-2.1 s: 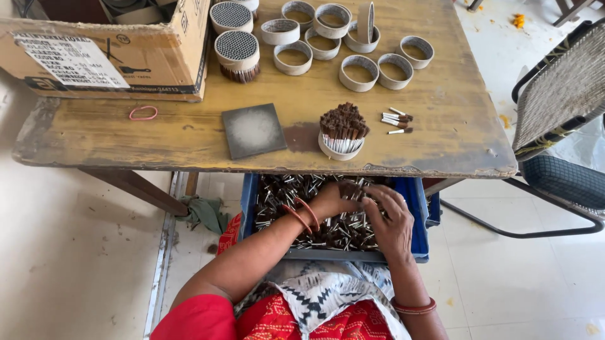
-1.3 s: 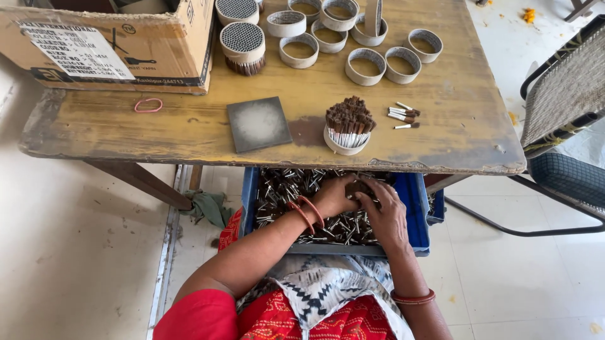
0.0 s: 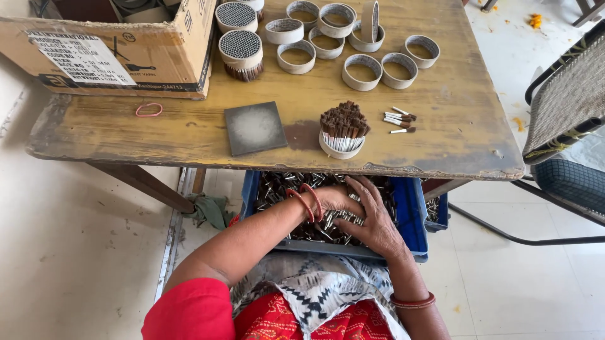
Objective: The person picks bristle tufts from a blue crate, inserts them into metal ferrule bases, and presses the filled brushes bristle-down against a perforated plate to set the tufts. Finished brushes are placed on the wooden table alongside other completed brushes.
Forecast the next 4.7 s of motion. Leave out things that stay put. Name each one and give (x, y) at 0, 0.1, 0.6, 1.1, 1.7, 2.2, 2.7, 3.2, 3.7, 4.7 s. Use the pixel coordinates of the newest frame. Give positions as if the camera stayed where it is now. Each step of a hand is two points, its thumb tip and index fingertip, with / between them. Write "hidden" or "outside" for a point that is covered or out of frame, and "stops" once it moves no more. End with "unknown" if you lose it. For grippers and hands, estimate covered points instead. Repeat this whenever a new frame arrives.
large bunch of bristle tufts: (346, 213) (349, 211) (351, 194) (351, 196) (351, 199) (345, 190) (345, 195) (350, 197) (349, 200) (347, 195)
left hand: (364, 216)/(368, 211) (365, 214)/(369, 209) (358, 182)/(363, 186) (356, 180)/(362, 186) (359, 218)/(370, 203) (357, 195)/(357, 185) (350, 186)/(356, 185) (361, 206)/(365, 194) (360, 211)/(369, 197) (355, 185)/(361, 187)
right hand: (338, 220)/(347, 180) (340, 219)/(349, 180) (347, 222)/(336, 206) (362, 204)/(365, 193) (342, 221)/(350, 180) (365, 200)/(366, 192) (348, 215)/(341, 206) (376, 192)/(376, 184) (336, 219)/(356, 177) (346, 219)/(338, 201)

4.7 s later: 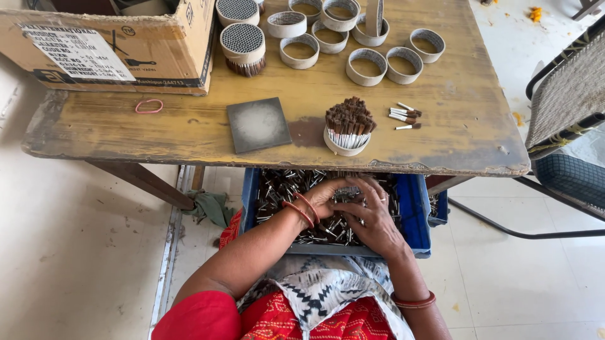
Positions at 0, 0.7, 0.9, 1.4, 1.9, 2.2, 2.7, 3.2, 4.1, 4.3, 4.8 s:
large bunch of bristle tufts: (346, 192) (348, 189) (345, 188) (359, 195) (359, 194) (357, 188) (364, 195) (346, 187) (360, 194) (363, 202) (354, 196)
left hand: (354, 182)/(360, 184) (354, 183)/(360, 180) (356, 187)/(361, 184) (363, 211)/(364, 170) (364, 213)/(368, 168) (362, 205)/(364, 172) (367, 213)/(373, 182) (356, 183)/(361, 182) (365, 209)/(365, 177) (364, 215)/(372, 174) (363, 199)/(367, 189)
right hand: (345, 217)/(337, 199) (353, 210)/(344, 201) (362, 196)/(362, 188) (369, 191)/(367, 181) (370, 192)/(369, 184) (371, 189)/(371, 181) (378, 190)/(377, 185) (361, 197)/(362, 188) (366, 192)/(369, 181) (369, 188)/(369, 185) (379, 196)/(377, 187)

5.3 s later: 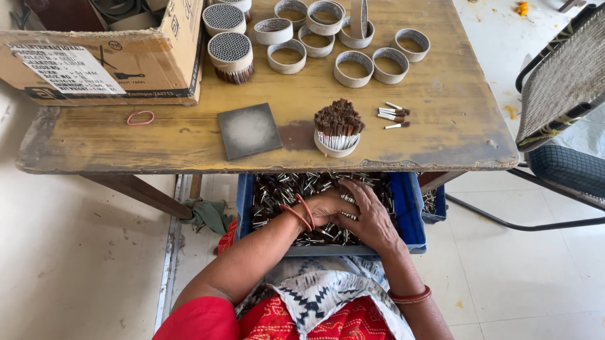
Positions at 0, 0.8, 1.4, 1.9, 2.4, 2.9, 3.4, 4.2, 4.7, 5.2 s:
large bunch of bristle tufts: (348, 200) (352, 192) (360, 206) (346, 191) (361, 209) (358, 205) (346, 193) (357, 194) (347, 168) (301, 121)
left hand: (358, 213)/(365, 194) (353, 208)/(354, 180) (365, 216)/(370, 174) (357, 191)/(360, 182) (366, 217)/(370, 175) (361, 218)/(369, 176) (357, 192)/(361, 184) (365, 215)/(368, 192) (360, 190)/(352, 123) (316, 128)/(311, 115)
right hand: (334, 219)/(343, 178) (356, 196)/(362, 179) (367, 192)/(366, 189) (360, 196)/(363, 190) (366, 191)/(368, 191) (366, 190)/(367, 188) (340, 207)/(356, 178) (351, 220)/(362, 173) (356, 183)/(354, 155) (340, 131)/(339, 123)

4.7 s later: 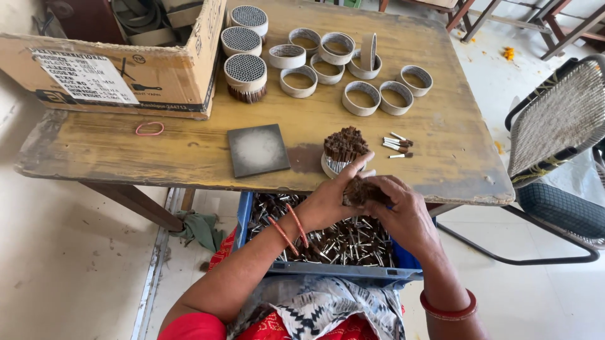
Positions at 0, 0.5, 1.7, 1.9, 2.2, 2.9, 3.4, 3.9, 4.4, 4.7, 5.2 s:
cardboard ring filled with bristle tufts: (344, 151) (344, 151) (344, 151) (344, 151) (344, 151) (344, 151) (344, 151) (344, 151) (359, 153) stops
large bunch of bristle tufts: (360, 192) (318, 143) (308, 131) (318, 137) (333, 154) (322, 138) (317, 136) (321, 154) hidden hidden hidden
left hand: (371, 214)/(368, 150) (332, 151)/(327, 138) (325, 133)/(327, 126) (334, 141)/(334, 133) (351, 172)/(341, 114) (334, 138)/(333, 141) (334, 138)/(330, 137) (338, 159)/(327, 117) (363, 186)/(345, 109) (363, 182)/(351, 108) (368, 185)/(356, 107)
right hand: (367, 207)/(367, 180) (355, 156)/(354, 148) (356, 185)/(356, 154) (353, 164)/(359, 135) (331, 171)/(331, 143) (353, 169)/(350, 160) (358, 158)/(355, 149) (321, 167)/(313, 154) (363, 163)/(359, 157) (368, 164)/(357, 159) (371, 163)/(367, 155)

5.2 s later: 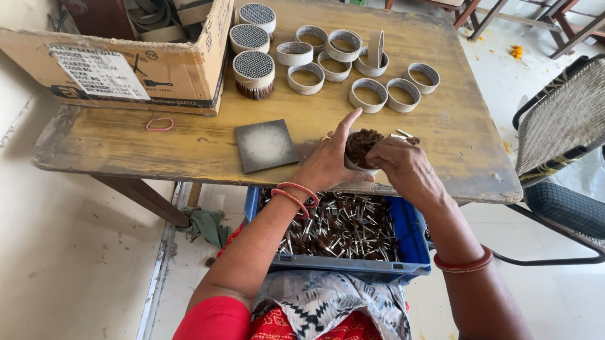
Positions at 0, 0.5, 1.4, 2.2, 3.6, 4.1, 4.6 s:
cardboard ring filled with bristle tufts: (362, 152) (357, 151) (350, 144) (352, 142) (356, 157) (364, 158) (364, 158)
small cluster of white-ferruled tufts: (407, 138) (402, 140) (394, 143) (384, 169) hidden hidden hidden
left hand: (371, 184)/(357, 107) (361, 180)/(344, 108) (358, 159)/(339, 111) (360, 161)/(346, 120) (359, 173)/(354, 107) (314, 218)/(335, 198) (331, 227)/(341, 216)
right hand: (373, 162)/(369, 154) (349, 171)/(363, 112) (398, 152)/(396, 148) (389, 166)/(384, 159) (349, 176)/(360, 128) (343, 233)/(355, 238) (346, 231)/(353, 218)

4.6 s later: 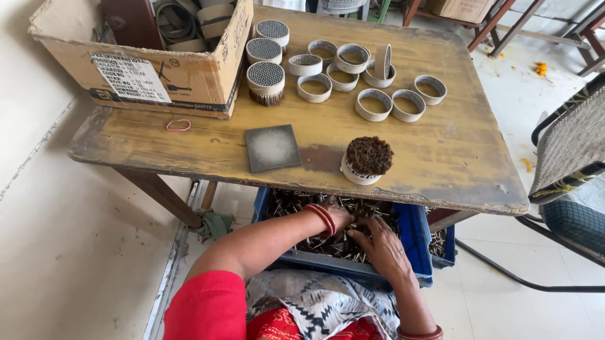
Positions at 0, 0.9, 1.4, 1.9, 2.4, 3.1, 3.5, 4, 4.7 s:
left hand: (340, 232)/(351, 223) (363, 216)/(362, 219) (363, 215)/(367, 213) (361, 219)/(363, 220) (369, 232)/(372, 222) (366, 240)/(363, 223) (362, 221)/(367, 220) (370, 242)/(370, 233) (355, 208)/(363, 214)
right hand: (352, 232)/(360, 222) (363, 215)/(370, 206) (343, 240)/(359, 200) (373, 216)/(370, 198) (379, 221)/(380, 213) (369, 223)/(369, 216) (350, 232)/(362, 204) (371, 218)/(375, 203) (351, 236)/(339, 225)

